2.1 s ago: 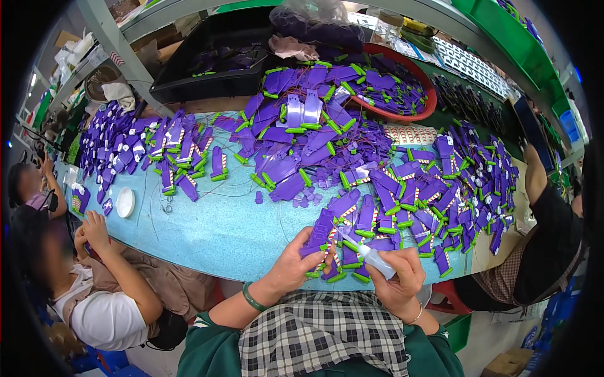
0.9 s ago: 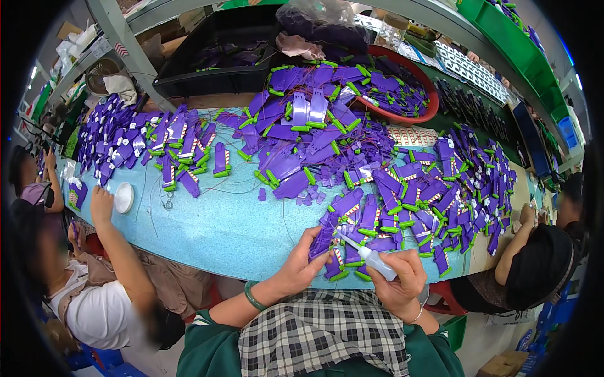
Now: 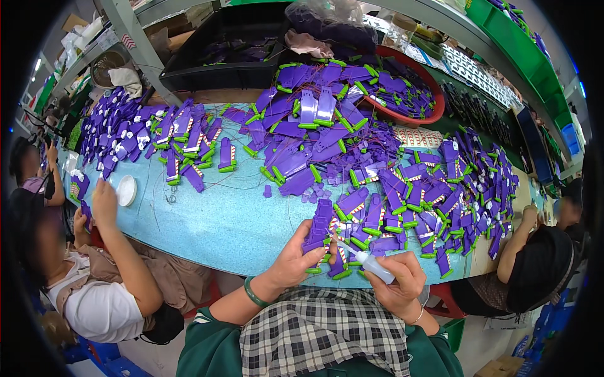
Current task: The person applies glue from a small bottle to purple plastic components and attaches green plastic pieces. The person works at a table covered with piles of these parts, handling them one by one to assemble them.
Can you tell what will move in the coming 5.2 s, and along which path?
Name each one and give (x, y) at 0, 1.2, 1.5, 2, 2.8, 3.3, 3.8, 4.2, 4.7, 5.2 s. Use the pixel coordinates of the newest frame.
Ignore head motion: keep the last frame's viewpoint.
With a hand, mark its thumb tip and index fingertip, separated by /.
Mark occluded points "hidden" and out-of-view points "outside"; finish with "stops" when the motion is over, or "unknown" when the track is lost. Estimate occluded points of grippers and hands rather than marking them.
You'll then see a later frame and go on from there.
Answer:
small glue bottle: (375, 267) (379, 266) (395, 243) (369, 123) (344, 80) (301, 197) (343, 149) (361, 166) (345, 223) (336, 147)
purple plastic wing with green tip: (319, 231) (317, 234) (312, 234) (289, 218) (272, 201) (278, 214) (284, 224) (275, 220) (302, 216) (286, 203)
pale pink cloth: (309, 44) (309, 44) (309, 44) (309, 44) (294, 72) (278, 176) (314, 138) (303, 139) stops
left hand: (326, 249)/(329, 226) (315, 243)/(323, 218) (308, 236)/(319, 216) (284, 224)/(297, 204) (267, 203)/(276, 184) (282, 220)/(283, 202) (283, 229)/(292, 206) (282, 231)/(285, 208) (308, 238)/(288, 201) (301, 227)/(284, 196)
right hand: (365, 271)/(378, 259) (367, 271)/(382, 259) (386, 249)/(397, 224) (358, 125)/(359, 115) (312, 90)/(326, 86) (285, 205)/(289, 191) (314, 156)/(325, 150) (345, 176)/(348, 168) (329, 232)/(334, 222) (325, 152)/(334, 144)

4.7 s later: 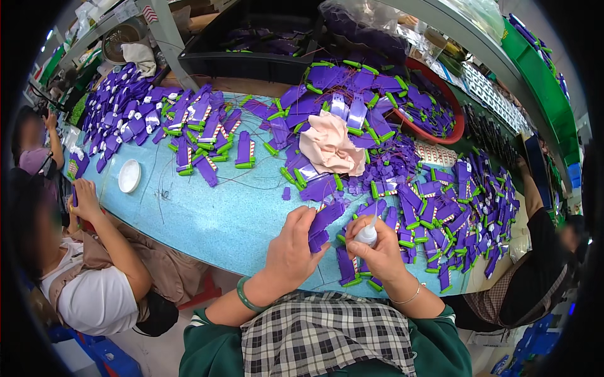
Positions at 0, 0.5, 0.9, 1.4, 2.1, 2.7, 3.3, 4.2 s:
small glue bottle: (366, 236) (360, 155) (374, 204) (355, 209) (381, 233) (379, 265) stops
purple plastic wing with green tip: (323, 224) (306, 208) (310, 206) (321, 212) (312, 219) (329, 226) stops
pale pink cloth: (331, 144) (328, 141) (337, 194) (329, 208) (349, 182) stops
left hand: (325, 245)/(312, 208) (320, 235)/(304, 201) (311, 221)/(300, 193) (315, 224)/(307, 199) (317, 229)/(321, 206) (336, 244)/(336, 216) (334, 246)/(332, 213) (333, 243)/(335, 211)
right hand: (350, 243)/(355, 233) (348, 159)/(358, 152) (343, 217)/(358, 208) (333, 210)/(340, 206) (371, 242)/(379, 216) (369, 269)/(382, 255) stops

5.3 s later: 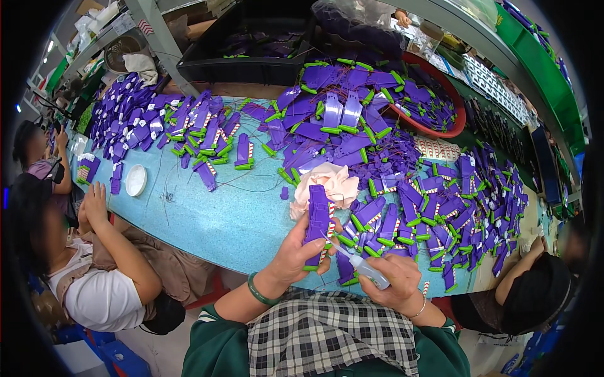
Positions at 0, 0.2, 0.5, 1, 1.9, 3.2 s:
small glue bottle: (370, 271) (369, 271) (373, 275) (368, 274) (383, 270) (433, 281)
purple plastic wing with green tip: (318, 224) (318, 225) (318, 220) (319, 219) (166, 111) hidden
left hand: (325, 241)/(327, 208) (326, 241)/(327, 208) (329, 238)/(324, 207) (329, 237)/(322, 206) (187, 104)/(178, 96) (333, 226)/(328, 214)
right hand: (359, 273)/(369, 258) (358, 273)/(369, 258) (364, 278)/(371, 263) (357, 275)/(367, 260) (374, 271)/(389, 257) (419, 280)/(439, 269)

